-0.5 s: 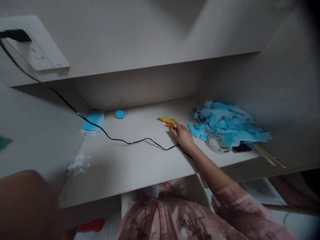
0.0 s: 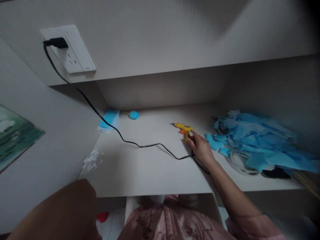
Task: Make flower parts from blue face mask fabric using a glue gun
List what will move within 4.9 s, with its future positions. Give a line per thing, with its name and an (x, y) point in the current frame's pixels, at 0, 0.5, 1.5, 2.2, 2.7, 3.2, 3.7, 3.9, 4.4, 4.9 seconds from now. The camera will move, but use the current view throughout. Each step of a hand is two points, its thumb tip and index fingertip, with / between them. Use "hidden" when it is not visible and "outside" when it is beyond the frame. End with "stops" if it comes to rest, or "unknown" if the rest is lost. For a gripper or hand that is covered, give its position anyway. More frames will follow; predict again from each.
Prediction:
yellow glue gun: (184, 129) (184, 127) (184, 125) (183, 127) (183, 127) (183, 127) (183, 127) (184, 127) (191, 130) (191, 130)
bunch of small blue fabric petals: (215, 143) (215, 143) (215, 143) (219, 135) (172, 131) (156, 132) (157, 131) (157, 133) stops
right hand: (188, 139)/(190, 131) (188, 142)/(189, 132) (190, 142)/(189, 133) (209, 140)/(208, 138) (170, 121)/(167, 123) (171, 127)/(167, 123) (184, 141)/(179, 137) (189, 139)/(184, 135) (200, 140)/(199, 135) (197, 142)/(196, 140)

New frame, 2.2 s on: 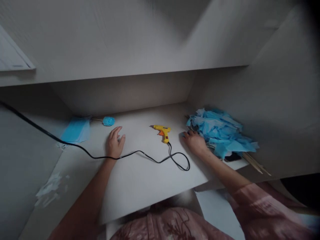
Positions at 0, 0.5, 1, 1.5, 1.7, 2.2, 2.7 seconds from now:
yellow glue gun: (162, 131) (162, 131) (162, 131) (162, 131) (163, 129) (169, 131) (169, 131)
bunch of small blue fabric petals: (193, 132) (151, 135) (135, 138) (136, 137) (136, 138) stops
left hand: (124, 135)/(123, 127) (124, 136)/(126, 130) (126, 137)/(128, 131) (134, 142)/(138, 138) (135, 144)/(137, 140) (134, 142)/(136, 141) (133, 142)/(136, 140)
right hand: (185, 137)/(184, 136) (148, 125)/(145, 127) (150, 130)/(145, 126) (164, 142)/(159, 140) (168, 140)/(164, 137) (178, 139)/(176, 135) (175, 142)/(174, 139)

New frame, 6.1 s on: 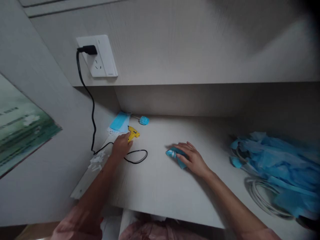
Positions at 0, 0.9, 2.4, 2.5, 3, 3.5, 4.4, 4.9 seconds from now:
bunch of small blue fabric petals: (178, 157) (178, 155) (170, 133) (168, 136) (169, 136) (168, 135) (164, 138) (164, 138)
left hand: (130, 140)/(130, 133) (164, 149)/(170, 143) (171, 136)/(170, 125) (167, 133)/(165, 124) (166, 136)/(169, 132) (166, 135)/(168, 134) (160, 131)/(161, 131) (156, 126)/(156, 127)
right hand: (177, 155)/(173, 147) (205, 161)/(203, 147) (274, 135)/(285, 124) (261, 130)/(267, 114) (176, 127)/(172, 127) (172, 127)/(171, 128) (168, 125)/(167, 122) (173, 124)/(170, 123)

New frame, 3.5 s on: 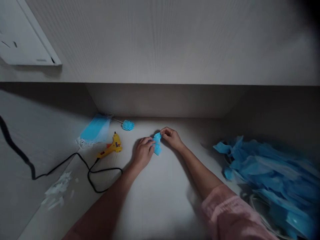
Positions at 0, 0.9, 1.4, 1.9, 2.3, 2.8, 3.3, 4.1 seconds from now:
bunch of small blue fabric petals: (157, 143) (151, 148) stops
blue fabric petal with white tape: hidden (149, 141) (145, 137) (144, 137) (144, 139) (159, 154) (157, 161) (158, 161)
small blue fabric petal: hidden (153, 136) (159, 133) (158, 137) (150, 179) stops
left hand: (153, 145)/(156, 143) (146, 140)/(148, 141) (141, 135)/(141, 136) (140, 135)/(140, 137) (141, 136)/(140, 138) (155, 153)/(154, 153) (155, 164)/(150, 169) (155, 167)/(156, 169)
right hand: (161, 133)/(160, 134) (156, 133)/(155, 128) (162, 130)/(159, 129) (161, 134)/(157, 133) (152, 169)/(143, 164) (164, 158)/(164, 159) (163, 163)/(163, 165) (161, 164)/(162, 167)

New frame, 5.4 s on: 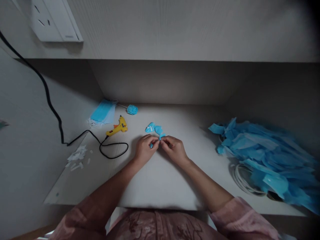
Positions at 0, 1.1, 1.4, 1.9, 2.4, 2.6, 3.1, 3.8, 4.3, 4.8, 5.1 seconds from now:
left hand: (157, 141)/(159, 142) (152, 132)/(155, 134) (157, 138)/(153, 141) (157, 139)/(156, 142) (157, 138)/(153, 141) (158, 140)/(154, 142) (159, 140)/(155, 143) (158, 139)/(155, 142) (155, 138)/(154, 140) (157, 140)/(156, 140) (156, 141)/(157, 142)
right hand: (161, 141)/(159, 143) (163, 138)/(163, 142) (163, 138)/(163, 143) (161, 140)/(164, 144) (164, 139)/(161, 135) (162, 141)/(159, 138) (165, 137)/(161, 133) (161, 140)/(161, 143) (162, 138)/(161, 140) (162, 141)/(159, 141) (161, 142)/(159, 143)

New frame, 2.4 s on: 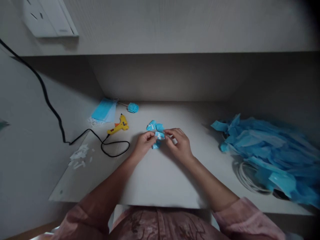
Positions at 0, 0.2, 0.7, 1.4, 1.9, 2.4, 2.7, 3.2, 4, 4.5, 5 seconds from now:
right hand: (166, 137)/(163, 133) (164, 138)/(161, 136) (166, 134)/(163, 131) (163, 138)/(163, 141) (164, 136)/(163, 138) (163, 139)/(161, 139) (163, 139)/(160, 141) (163, 139)/(160, 141) (164, 136)/(163, 138) (171, 132)/(167, 132) (165, 136)/(161, 137)

